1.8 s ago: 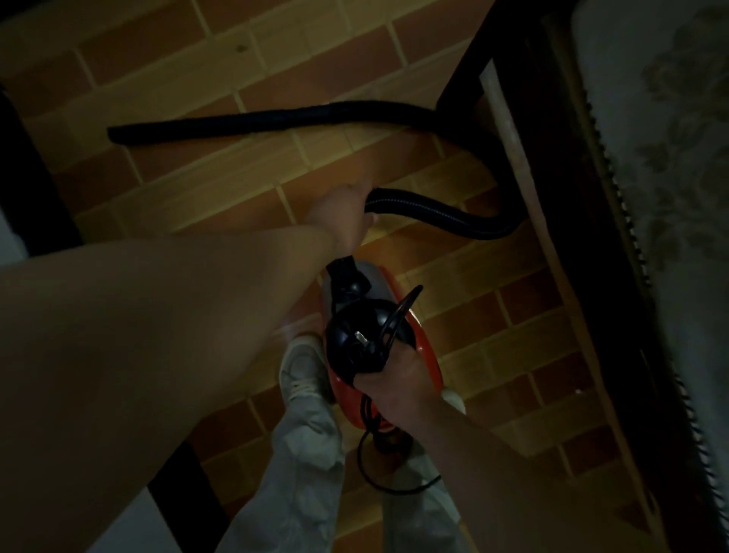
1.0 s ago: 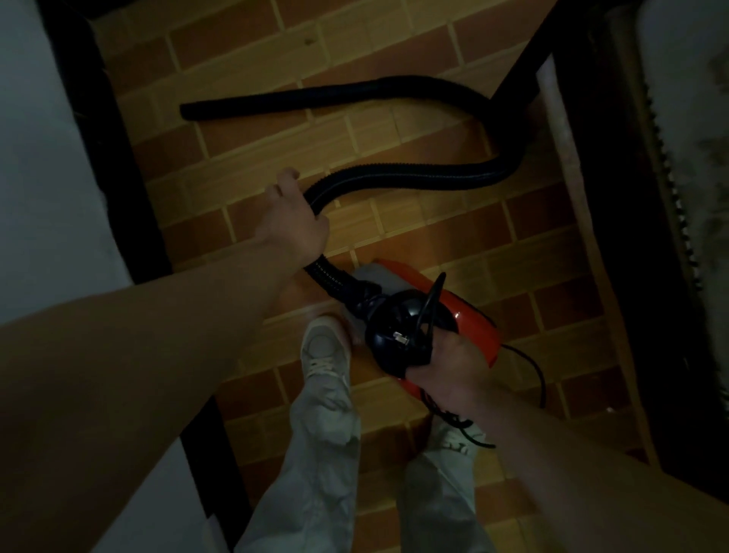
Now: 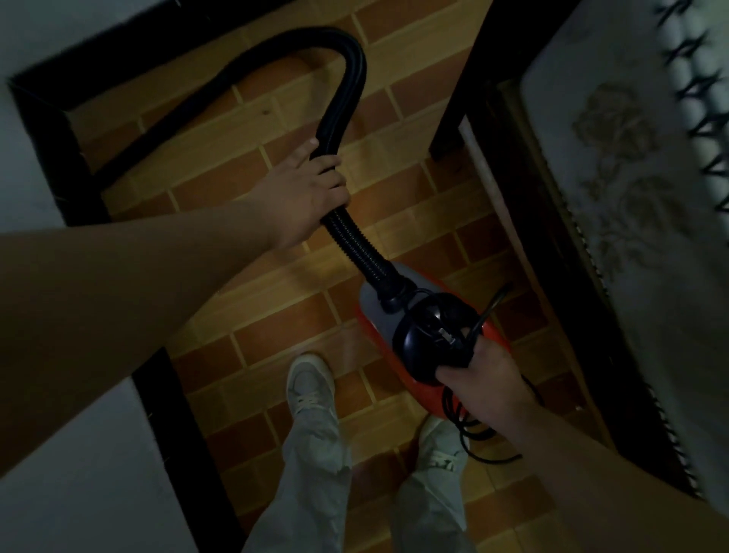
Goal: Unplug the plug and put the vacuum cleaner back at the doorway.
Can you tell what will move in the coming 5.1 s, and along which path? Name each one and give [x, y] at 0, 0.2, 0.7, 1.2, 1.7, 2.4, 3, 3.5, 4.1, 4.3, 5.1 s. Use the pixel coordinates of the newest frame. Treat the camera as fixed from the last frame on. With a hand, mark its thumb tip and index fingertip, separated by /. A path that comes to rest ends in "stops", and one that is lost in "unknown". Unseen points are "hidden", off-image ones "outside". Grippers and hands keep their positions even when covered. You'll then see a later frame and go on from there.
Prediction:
red and black vacuum cleaner: [431, 336] [448, 324] outside outside [573, 394] [489, 359] [468, 339] [435, 324] [369, 305] [351, 299] [334, 286]
black vacuum hose with wand: [347, 85] outside hidden outside [385, 352] [393, 429] [406, 448] [374, 463] [352, 419] [358, 416] [333, 417]
coiled black power cord: [467, 413] [487, 418] hidden outside [671, 538] [530, 466] [466, 432] [436, 422] [399, 353] [383, 340] [370, 327]
left hand: [321, 214]/[343, 200] [344, 171]/[357, 138] outside [569, 48]/[509, 34] [474, 206]/[449, 211] [392, 270]/[433, 316] [435, 286]/[430, 302] [368, 292]/[387, 317] [263, 341]/[251, 345] [264, 329]/[242, 335] [246, 311]/[247, 309]
right hand: [437, 369]/[446, 361] [460, 366]/[466, 362] unknown

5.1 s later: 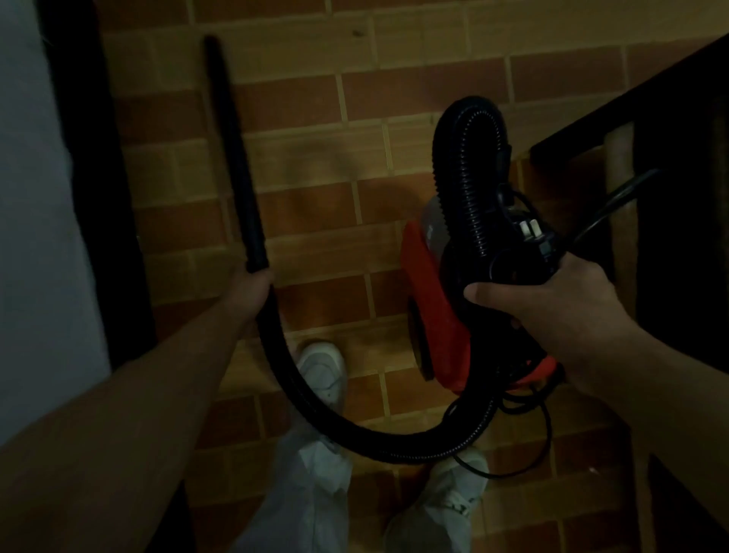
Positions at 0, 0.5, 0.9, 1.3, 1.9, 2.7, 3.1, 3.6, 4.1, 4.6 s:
black vacuum hose with wand: [370, 442] outside hidden hidden hidden hidden hidden hidden hidden hidden

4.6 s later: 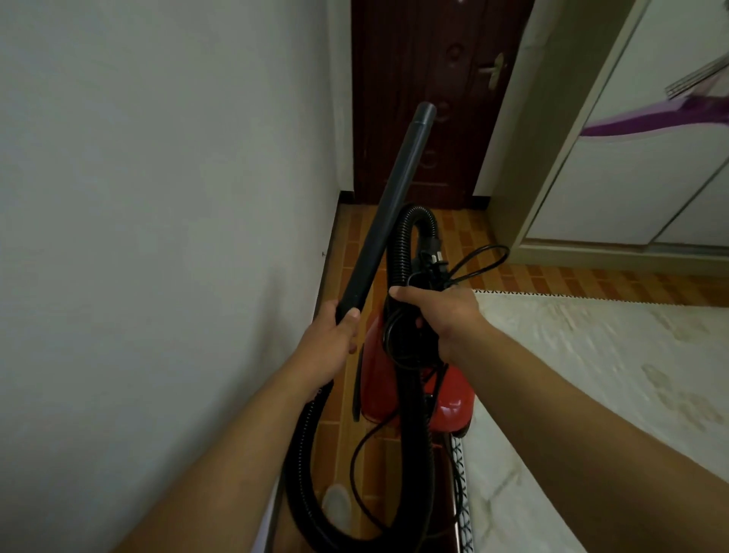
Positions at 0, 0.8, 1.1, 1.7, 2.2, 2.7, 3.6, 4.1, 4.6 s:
red and black vacuum cleaner: [410, 363] [406, 199] [420, 165] [411, 130] [427, 112] [437, 109] [431, 144] [427, 167] [421, 191]
black vacuum hose with wand: [301, 490] [344, 247] [365, 207] [366, 149] [385, 125] [400, 116] [409, 150] [408, 168] [403, 194]
coiled black power cord: [412, 335] [408, 171] [421, 137] [415, 104] [430, 88] [439, 87] [437, 128] [432, 153] [426, 178]
left hand: [354, 306]/[354, 309] [374, 159]/[372, 167] [390, 129]/[385, 139] [392, 96]/[393, 103] [409, 80]/[408, 86] [419, 79]/[418, 84] [414, 134]/[413, 137] [411, 154]/[410, 156] [407, 179]/[404, 181]
right hand: [390, 291]/[408, 297] [396, 143]/[407, 153] [409, 114]/[419, 122] [408, 86]/[417, 95] [423, 70]/[432, 79] [432, 70]/[439, 80] [427, 117]/[431, 124] [424, 145]/[427, 146] [418, 169]/[422, 172]

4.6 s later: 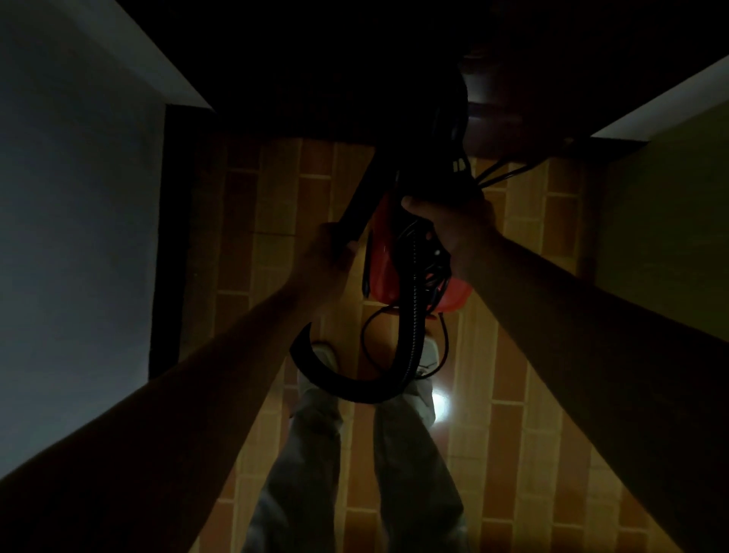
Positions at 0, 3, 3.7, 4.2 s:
red and black vacuum cleaner: [412, 257] [404, 240] stops
black vacuum hose with wand: [317, 374] [339, 301] [373, 312] [365, 315]
coiled black power cord: [433, 262] [469, 251] [468, 263] [470, 255]
left hand: [349, 240]/[342, 229] [354, 225]/[349, 237] [386, 242]/[372, 232] [382, 243]/[368, 243]
right hand: [403, 201]/[423, 191] [458, 242]/[464, 242] [449, 257]/[477, 250] [449, 261]/[473, 248]

